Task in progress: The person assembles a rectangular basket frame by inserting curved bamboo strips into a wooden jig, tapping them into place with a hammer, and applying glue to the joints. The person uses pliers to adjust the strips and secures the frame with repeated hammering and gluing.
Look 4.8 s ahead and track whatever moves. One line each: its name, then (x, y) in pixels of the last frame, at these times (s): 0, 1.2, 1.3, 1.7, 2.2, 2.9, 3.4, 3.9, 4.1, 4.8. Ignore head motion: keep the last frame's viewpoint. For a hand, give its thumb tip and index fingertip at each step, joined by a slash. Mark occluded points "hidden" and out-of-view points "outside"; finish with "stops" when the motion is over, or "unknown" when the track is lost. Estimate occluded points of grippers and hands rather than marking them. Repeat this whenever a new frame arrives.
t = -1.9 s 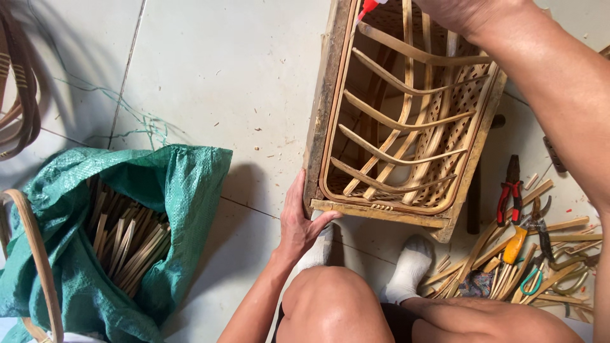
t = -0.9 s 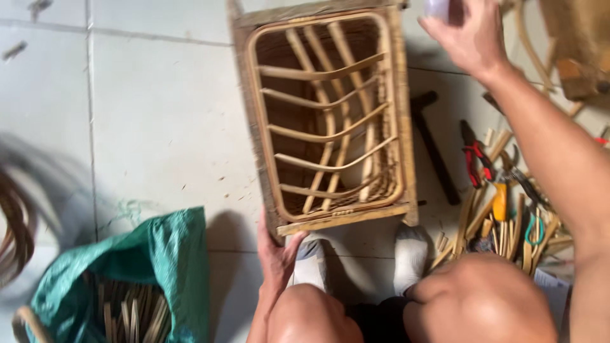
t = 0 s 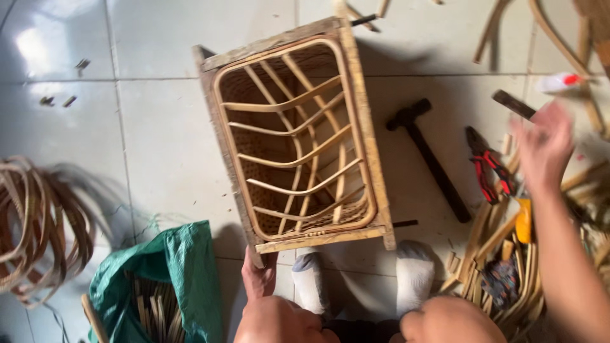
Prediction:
wooden jig with wide-ribbed basket: (294, 143) (160, 103) (153, 79) (128, 71) stops
glue bottle with red cap: (559, 83) (559, 83) (559, 83) (559, 83) (559, 83) (559, 83) (559, 83) (562, 112) outside outside
long curved bamboo strip: hidden (353, 8) (353, 8) (353, 8) (397, 47) (451, 93) (451, 93) (451, 93) (448, 94) (518, 206)
bunch of short bamboo strips: (490, 30) (490, 30) (490, 30) (490, 30) (490, 30) (462, 9) (454, 128) (480, 161) stops
left hand: (276, 248)/(265, 238) (204, 198)/(189, 190) (190, 159)/(171, 155) (268, 174)/(240, 163) (265, 174)/(240, 161) (268, 178)/(241, 164) (273, 157)/(246, 141) (460, 74)/(446, 44) (446, 71)/(439, 42) (479, 208)/(485, 200)
right hand: (510, 136)/(531, 125) (276, 134)/(285, 115) (250, 95)/(260, 79) (338, 49)/(347, 20) (432, 97)/(437, 97) (458, 37)/(464, 32) (436, 138)/(445, 131) (525, 124)/(539, 115) (581, 142)/(588, 135) (551, 135)/(555, 132)

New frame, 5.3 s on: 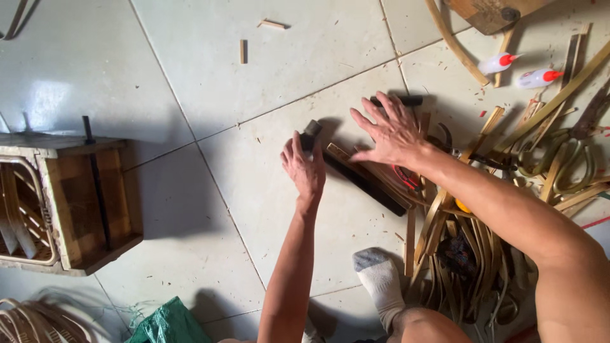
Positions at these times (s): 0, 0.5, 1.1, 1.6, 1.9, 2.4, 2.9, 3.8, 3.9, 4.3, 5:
wooden jig with thin-ribbed basket: (496, 12) (496, 12) (496, 12) (496, 12) (402, 25) (318, 36) (294, 128) (288, 153) (282, 156) (276, 158) (276, 158)
ball-peen hammer: (355, 178) (393, 230) (403, 222) (411, 215) (411, 215) (411, 215) (411, 215) (411, 215) (411, 215) (411, 215) (412, 205)
dark flat metal chisel: (398, 100) (424, 123) (434, 101) stops
small split bamboo offcut: (273, 24) (273, 24) (257, 24) hidden hidden hidden hidden hidden hidden hidden hidden
left hand: (316, 141)/(296, 131) (390, 195)/(391, 190) (310, 144)/(300, 120) (319, 147)/(302, 123) (323, 143)/(300, 118) (329, 196)/(313, 186) (266, 265)/(245, 239) (254, 273)/(230, 258) (253, 272)/(228, 260) (275, 338)/(265, 332) (298, 337)/(294, 328)
right hand: (359, 158)/(356, 110) (402, 171)/(401, 140) (244, 74)/(256, 47) unknown

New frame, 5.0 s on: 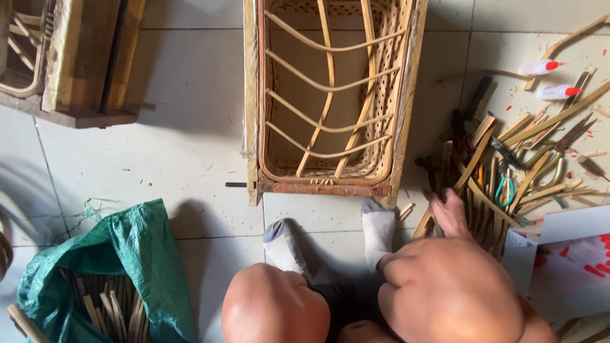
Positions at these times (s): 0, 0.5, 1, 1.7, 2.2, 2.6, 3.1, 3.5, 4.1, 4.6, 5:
wooden jig with thin-ribbed basket: (331, 95) (331, 95) (321, 77) (325, 74) (327, 75) (340, 86) (347, 82) (348, 83) (336, 88) (326, 94) (336, 93)
ball-peen hammer: (437, 181) (495, 151) (475, 89) (443, 30) (405, 19) (340, 23) (300, 72) (299, 118) (429, 200) (420, 203) (348, 198)
left hand: (287, 274)/(276, 267) (269, 240)/(242, 223) (301, 182)/(291, 156) (256, 74)/(247, 62) (255, 71)/(245, 58) (261, 70)/(251, 54) (268, 142)/(262, 128) (239, 155)/(262, 138) (317, 185)/(310, 157) (314, 183)/(273, 145) (228, 169)/(227, 146)
right hand: (428, 195)/(432, 196) (486, 129)/(479, 124) (436, 2)/(429, 5) outside outside outside (286, 74)/(277, 55) (298, 121)/(289, 100) (411, 199)/(412, 179) (403, 202)/(406, 181) (342, 205)/(333, 180)

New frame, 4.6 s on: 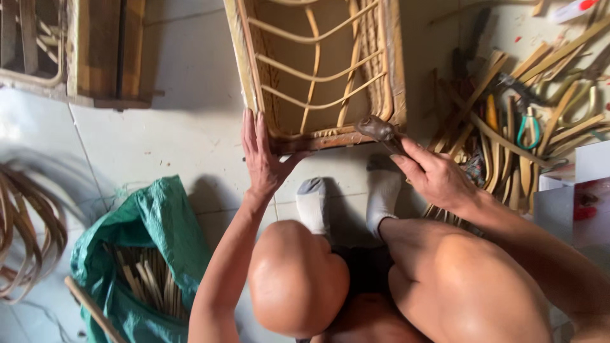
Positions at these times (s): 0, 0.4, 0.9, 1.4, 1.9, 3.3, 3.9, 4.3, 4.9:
wooden jig with thin-ribbed basket: (319, 65) (321, 66) (308, 65) (322, 63) (311, 51) (320, 34) (320, 32) (297, 30) (294, 12)
ball-peen hammer: (410, 157) (329, 161) (277, 127) (442, 157) (448, 121) (472, 109) (454, 123) (473, 149) (486, 137)
left hand: (308, 152)/(261, 114) (224, 145)/(224, 125) (226, 137)/(215, 123) (338, 129)/(334, 125) (260, 112)/(250, 101) (317, 145)/(301, 120) (310, 145)/(296, 127) (257, 125)/(242, 96) (340, 112)/(335, 72)
right hand: (399, 162)/(402, 141) (338, 171)/(328, 148) (297, 139)/(290, 137) (444, 153)/(440, 157) (423, 100)/(415, 98) (460, 103)/(455, 109) (429, 107)/(423, 103) (453, 142)/(449, 145) (459, 135)/(455, 138)

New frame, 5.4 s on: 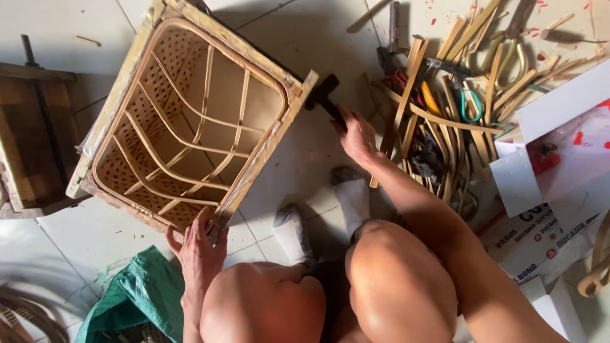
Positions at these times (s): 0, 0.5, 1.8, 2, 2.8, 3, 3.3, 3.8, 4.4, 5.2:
wooden jig with thin-ribbed basket: (193, 124) (190, 141) (196, 147) (197, 143) (190, 147) (190, 152) (196, 149) (191, 156) (197, 154) (195, 153)
ball-peen hammer: (348, 129) (368, 172) (368, 172) (368, 172) (368, 172) (368, 172) (368, 172) (368, 172) (368, 172) (367, 153)
red-handled pliers: (395, 76) (395, 76) (215, 115) (207, 109) (189, 100) (189, 112) (171, 126) (174, 141) (355, 70) (341, 64)
long curved bamboo strip: (448, 122) (414, 119) hidden hidden hidden hidden hidden hidden hidden hidden
left hand: (228, 228)/(206, 205) (267, 188)/(241, 170) (161, 87)/(153, 71) (171, 89)/(163, 73) (166, 84)/(160, 73) (144, 89)/(142, 89) (115, 140)/(72, 126) (87, 160)/(62, 152) (245, 213)/(219, 196) (254, 201)/(228, 186)
right hand: (336, 121)/(340, 105) (423, 119)/(428, 118) (259, 123)/(240, 111) (242, 115)/(240, 111) (231, 101)/(240, 105) (243, 112)/(243, 111) (218, 121)/(222, 121) (220, 133)/(229, 136) (377, 74)/(391, 72) (360, 148)/(365, 137)

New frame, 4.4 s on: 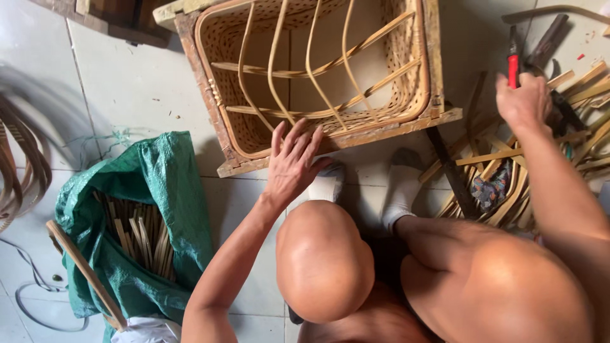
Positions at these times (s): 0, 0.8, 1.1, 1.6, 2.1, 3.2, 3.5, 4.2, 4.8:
wooden jig with thin-ribbed basket: (315, 71) (311, 69) (316, 69) (313, 72) (317, 71) (316, 56) (315, 58) (308, 52) (311, 52)
ball-peen hammer: (452, 173) (455, 153) (513, 160) (408, 134) (410, 124) (483, 114) (487, 112) (497, 126) (493, 63)
red-handled pliers: (513, 65) (515, 51) stops
left hand: (326, 158)/(317, 128) (340, 149)/(330, 122) (332, 155)/(320, 128) (306, 162)/(265, 137) (305, 165)/(274, 144) (346, 139)/(335, 116) (344, 140)/(336, 114) (335, 141)/(333, 115) (339, 141)/(334, 117)
right hand: (503, 80)/(515, 84) (441, 144)/(451, 136) (509, 141)/(501, 139) (351, 102)/(360, 125) (343, 107)/(363, 122) (415, 84)/(418, 106) (420, 82)/(431, 104) (466, 109)/(468, 108) (463, 39)/(462, 40)

